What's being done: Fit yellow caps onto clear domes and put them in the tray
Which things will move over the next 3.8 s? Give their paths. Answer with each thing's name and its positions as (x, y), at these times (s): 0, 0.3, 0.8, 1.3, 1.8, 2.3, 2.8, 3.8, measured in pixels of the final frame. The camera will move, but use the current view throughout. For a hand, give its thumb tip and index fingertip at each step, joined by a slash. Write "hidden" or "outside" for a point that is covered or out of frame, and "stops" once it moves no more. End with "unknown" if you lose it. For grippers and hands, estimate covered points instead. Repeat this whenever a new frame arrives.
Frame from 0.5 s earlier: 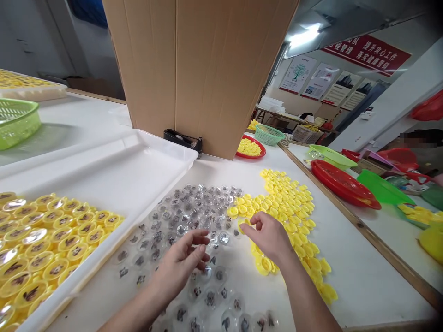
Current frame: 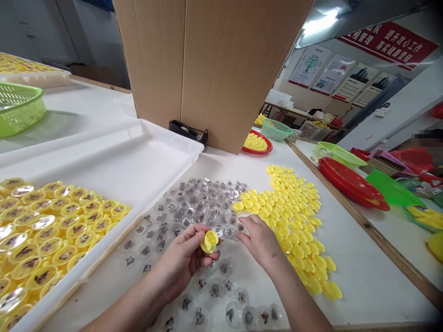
yellow cap: (210, 241) (213, 242) (217, 249) (216, 255) (218, 261) (216, 265) stops
clear dome with picture: (240, 227) (242, 231) (227, 246) (221, 255) (225, 260) (222, 264) (221, 263) (219, 260)
left hand: (207, 232)/(209, 232) (209, 236)/(213, 230) (217, 242)/(219, 239) (221, 246)/(222, 247) (221, 253)/(229, 250) (221, 252)/(227, 255) (225, 256)/(228, 263) (225, 266)/(221, 272)
right hand: (240, 232)/(238, 224) (241, 235)/(237, 231) (232, 245)/(229, 240) (222, 262)/(214, 248) (227, 269)/(215, 254) (224, 263)/(212, 258) (229, 267)/(215, 259) (221, 270)/(220, 269)

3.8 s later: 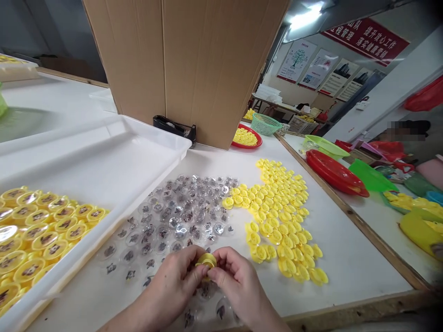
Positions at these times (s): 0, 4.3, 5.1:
yellow cap: hidden (253, 230) (207, 237)
left hand: (213, 264)/(209, 271) (153, 236)/(154, 220) (200, 234)/(206, 229)
right hand: (209, 269)/(209, 268) (259, 225)/(261, 232) (231, 233)/(231, 226)

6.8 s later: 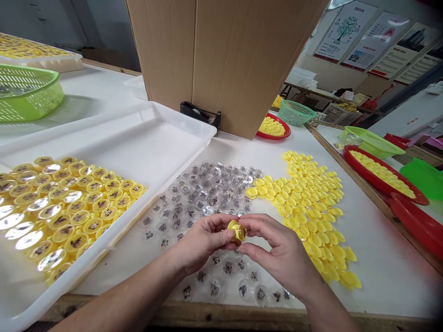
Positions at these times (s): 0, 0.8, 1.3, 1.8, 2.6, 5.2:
right hand: (242, 241)/(238, 225) (244, 238)/(240, 224) (243, 239)/(242, 225) (245, 238)/(239, 226) (243, 239)/(243, 223) (298, 252)/(298, 241)

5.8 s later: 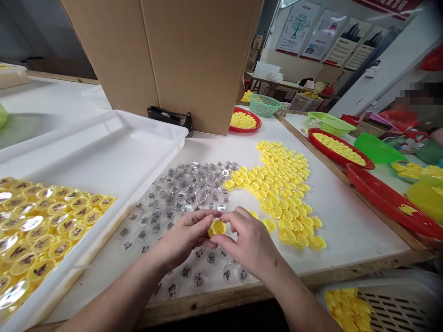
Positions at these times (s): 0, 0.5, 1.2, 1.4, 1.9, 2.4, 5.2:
yellow cap: (217, 227) (199, 214) (210, 221) (212, 221) (212, 225) (213, 222) (116, 177)
clear dome with picture: (221, 239) (221, 240) (223, 225) (217, 218) (215, 224) (220, 223) (119, 175)
left hand: (215, 216)/(219, 216) (200, 206)/(200, 208) (209, 212)/(213, 214) (210, 214)/(218, 215) (211, 216)/(217, 215) (215, 220)/(218, 212) (119, 177)/(120, 171)
right hand: (220, 236)/(223, 226) (224, 246)/(217, 237) (226, 221)/(222, 214) (221, 217)/(220, 212) (219, 229)/(211, 219) (220, 229)/(214, 217) unknown

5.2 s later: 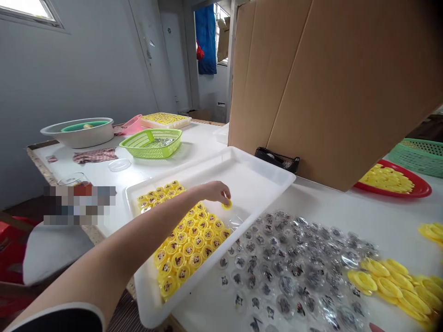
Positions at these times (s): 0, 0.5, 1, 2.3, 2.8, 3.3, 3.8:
left hand: (229, 205)/(229, 200) (233, 226)/(236, 228) (300, 265)/(292, 246) outside outside outside outside

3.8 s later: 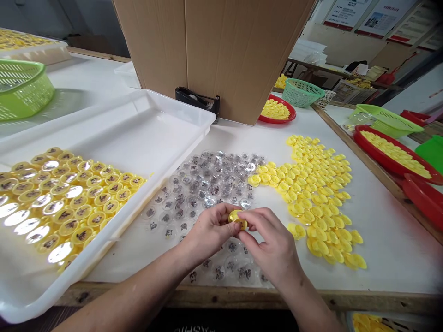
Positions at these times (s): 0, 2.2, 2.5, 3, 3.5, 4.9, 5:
yellow cap: (236, 219) (146, 172) stops
clear dome with picture: (240, 222) (146, 172) stops
yellow cap: (296, 231) (299, 232) (265, 228) (222, 200) (235, 212) (243, 225) (243, 226)
clear dome with picture: hidden hidden hidden (238, 227) (256, 220) (249, 227) (249, 227)
left hand: (248, 224)/(243, 214) (226, 243)/(226, 226) (246, 219)/(246, 214) (215, 190)/(222, 189) (234, 211)/(236, 201) (248, 229)/(247, 215) (249, 229)/(247, 216)
right hand: (245, 227)/(239, 213) (303, 237)/(301, 228) (259, 232)/(269, 231) (241, 232)/(235, 228) (263, 220)/(261, 218) (249, 233)/(245, 220) (250, 232)/(245, 219)

